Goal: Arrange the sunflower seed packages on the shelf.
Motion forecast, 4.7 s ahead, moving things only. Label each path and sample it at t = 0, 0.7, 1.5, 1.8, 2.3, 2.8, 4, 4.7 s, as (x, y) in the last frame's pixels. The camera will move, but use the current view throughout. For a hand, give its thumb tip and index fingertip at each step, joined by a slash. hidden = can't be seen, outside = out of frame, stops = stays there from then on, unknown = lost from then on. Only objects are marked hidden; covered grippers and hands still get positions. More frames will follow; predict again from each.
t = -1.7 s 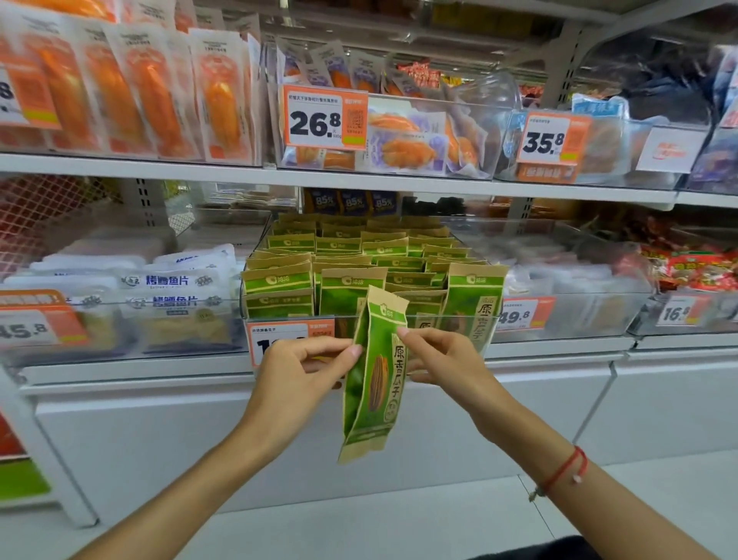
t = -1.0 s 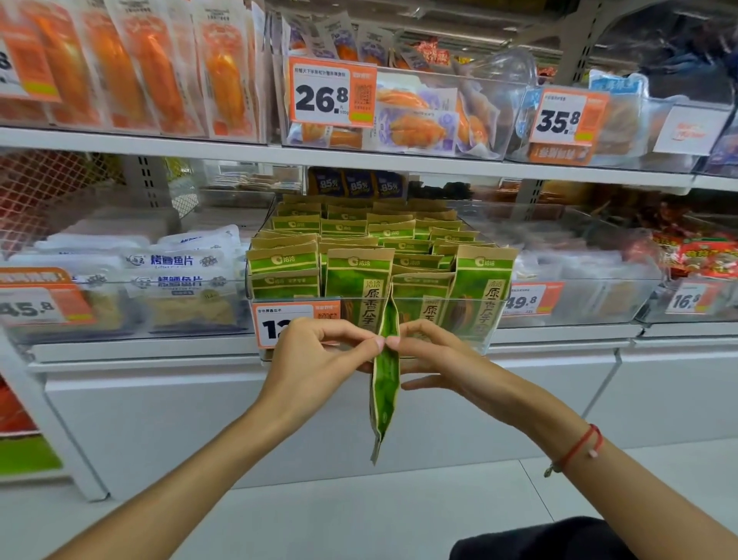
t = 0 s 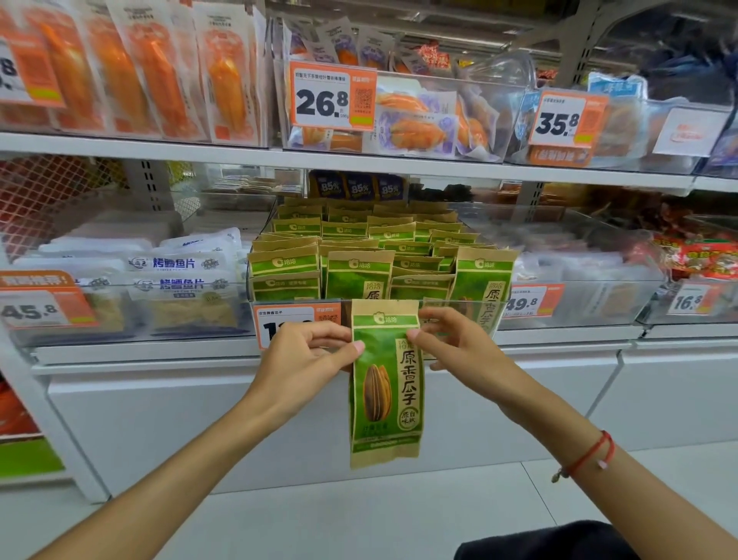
green sunflower seed packet: (386, 381) (393, 360) (384, 359) (376, 348) (374, 345) (375, 315) (400, 312) (407, 325)
left hand: (363, 344)/(361, 339) (403, 362)/(371, 321) (385, 352)/(375, 327) (382, 347)/(367, 314) (368, 364)/(371, 308) (367, 311)/(340, 290) (413, 346)/(400, 303) (424, 371)/(398, 315)
right hand: (405, 329)/(408, 315) (402, 316)/(405, 324) (388, 385)/(384, 335) (385, 379)/(379, 332) (378, 387)/(380, 318) (392, 337)/(389, 309) (400, 322)/(405, 292) (399, 329)/(408, 304)

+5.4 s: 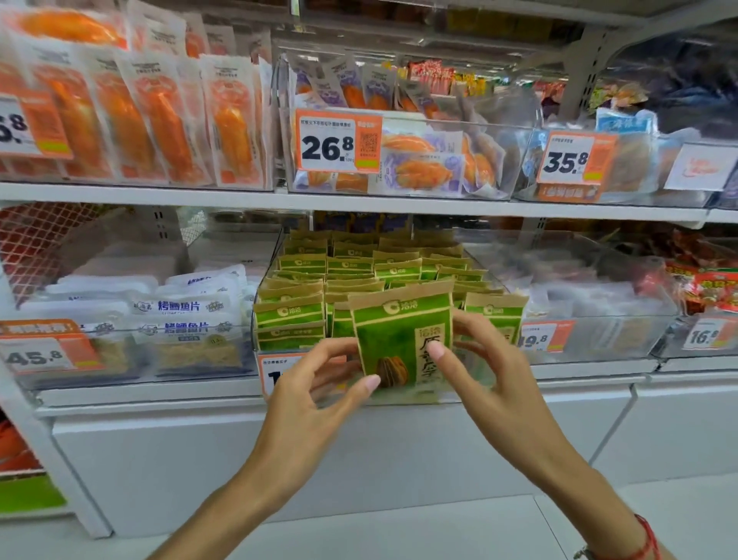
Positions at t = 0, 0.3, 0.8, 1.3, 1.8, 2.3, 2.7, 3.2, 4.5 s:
green sunflower seed packet: (404, 342) (419, 211) (405, 216) (411, 241) (411, 269) (409, 282) (406, 291) (407, 279) (407, 279)
green sunflower seed packet: (398, 270) (398, 270) (398, 270) (398, 270) (398, 270) (398, 270) (398, 270) (406, 263) (396, 230)
left hand: (381, 385)/(373, 350) (400, 261)/(398, 223) (382, 224)/(390, 199) (393, 241)/(396, 225) (397, 256)/(400, 255) (401, 267)/(405, 265) (402, 275)/(404, 274) (398, 264)/(398, 260) (368, 205)/(369, 191)
right hand: (428, 345)/(422, 311) (453, 219)/(445, 192) (420, 219)/(417, 209) (419, 248)/(433, 241) (424, 261)/(422, 260) (417, 271)/(417, 266) (412, 281)/(410, 274) (419, 270)/(417, 262) (411, 256)/(411, 224)

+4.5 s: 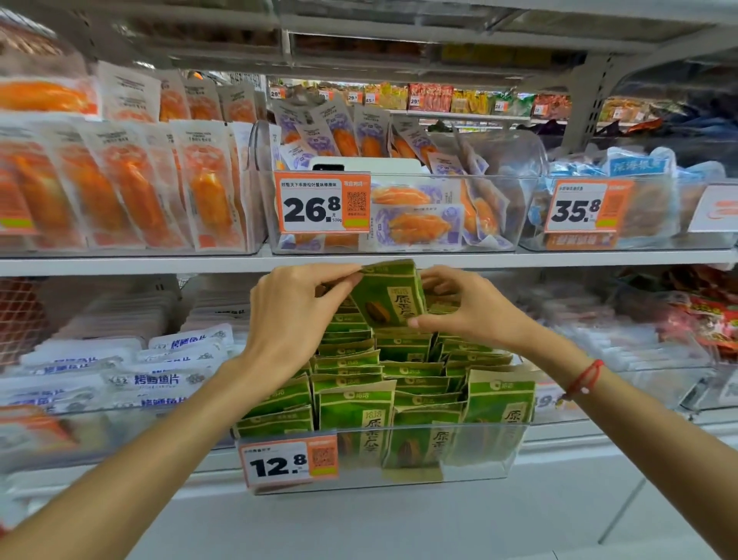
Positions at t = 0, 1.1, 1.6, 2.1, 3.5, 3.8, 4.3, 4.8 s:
green sunflower seed packet: (390, 294) (378, 503) (390, 537) (362, 502) outside (346, 527) (365, 492) (359, 502)
left hand: (356, 276)/(357, 259) (352, 487)/(358, 461) (373, 512)/(372, 473) (341, 477)/(338, 451) outside/(366, 502) (355, 526)/(337, 466) (326, 477)/(305, 442) (339, 481)/(330, 481)
right hand: (407, 324)/(407, 284) (402, 468)/(395, 452) (422, 464)/(410, 460) (392, 524)/(387, 476) (385, 517)/(370, 498) (382, 535)/(366, 493) (408, 485)/(403, 459) (367, 534)/(390, 445)

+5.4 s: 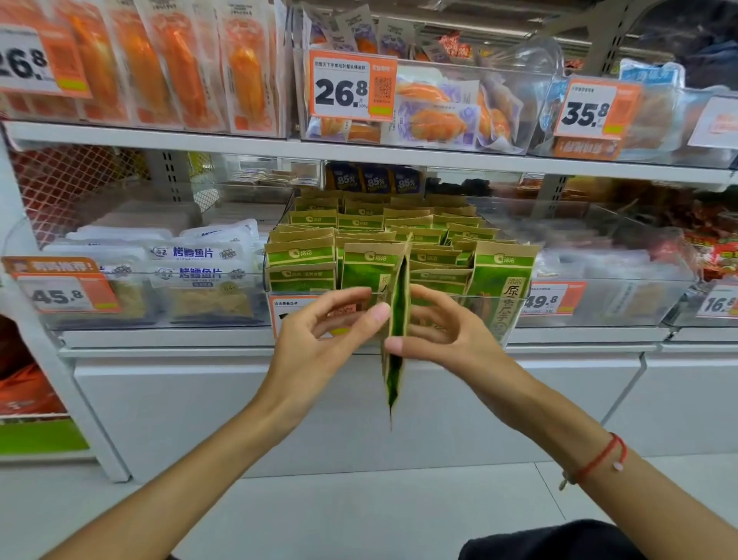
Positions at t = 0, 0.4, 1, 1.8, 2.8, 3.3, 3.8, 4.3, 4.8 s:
green sunflower seed packet: (395, 329) (409, 314) (414, 317) (459, 171) (469, 144) (423, 218) (426, 225) (420, 241) (421, 242)
left hand: (394, 317)/(380, 291) (408, 360)/(390, 293) (399, 358)/(401, 308) (414, 197)/(425, 168) (405, 225)/(412, 231) (394, 226)/(413, 201) (414, 217)/(413, 211) (412, 227)/(411, 224) (399, 224)/(401, 211)
right hand: (382, 352)/(393, 284) (409, 318)/(392, 285) (436, 304)/(427, 271) (465, 172)/(473, 142) (482, 154)/(479, 136) (435, 224)/(424, 204) (434, 223)/(426, 217) (421, 233)/(418, 225) (435, 231)/(418, 225)

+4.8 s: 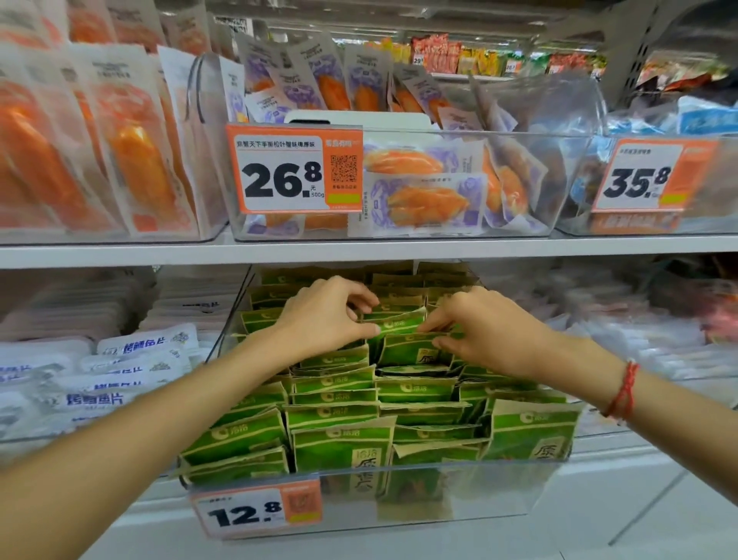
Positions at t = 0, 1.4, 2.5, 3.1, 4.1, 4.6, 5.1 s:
green sunflower seed packet: (398, 323) (392, 298) outside outside (330, 555) outside outside
left hand: (383, 327)/(386, 304) (326, 267)/(343, 244) outside/(356, 528) outside/(366, 542) outside/(287, 538) outside/(359, 524) outside/(354, 530)
right hand: (432, 336)/(409, 323) (416, 312)/(404, 291) (411, 518)/(399, 534) (439, 504)/(414, 519) outside/(351, 500) outside/(363, 533) outside

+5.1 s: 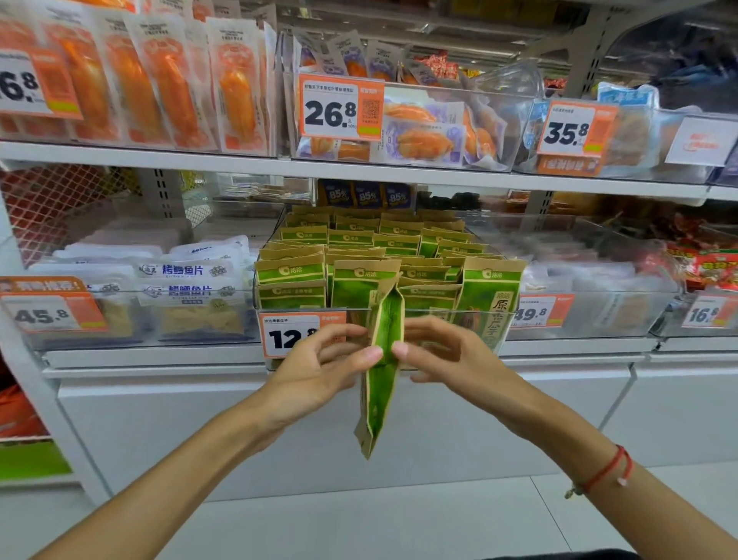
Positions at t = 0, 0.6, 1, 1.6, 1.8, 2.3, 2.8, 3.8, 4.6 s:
green sunflower seed packet: (381, 360) (392, 384) (376, 351) (378, 325) (386, 329) (396, 346) (401, 371) (446, 141) (402, 232)
left hand: (381, 356)/(372, 331) (407, 372)/(390, 346) (377, 343)/(367, 316) (359, 335)/(340, 298) (377, 344)/(366, 309) (408, 373)/(395, 320) (407, 392)/(417, 354) (409, 172)/(403, 114) (392, 232)/(395, 224)
right hand: (396, 351)/(382, 332) (423, 309)/(409, 314) (387, 356)/(382, 313) (416, 316)/(404, 303) (405, 312)/(405, 284) (399, 335)/(407, 294) (408, 355)/(394, 316) (456, 139)/(445, 115) (415, 229)/(410, 228)

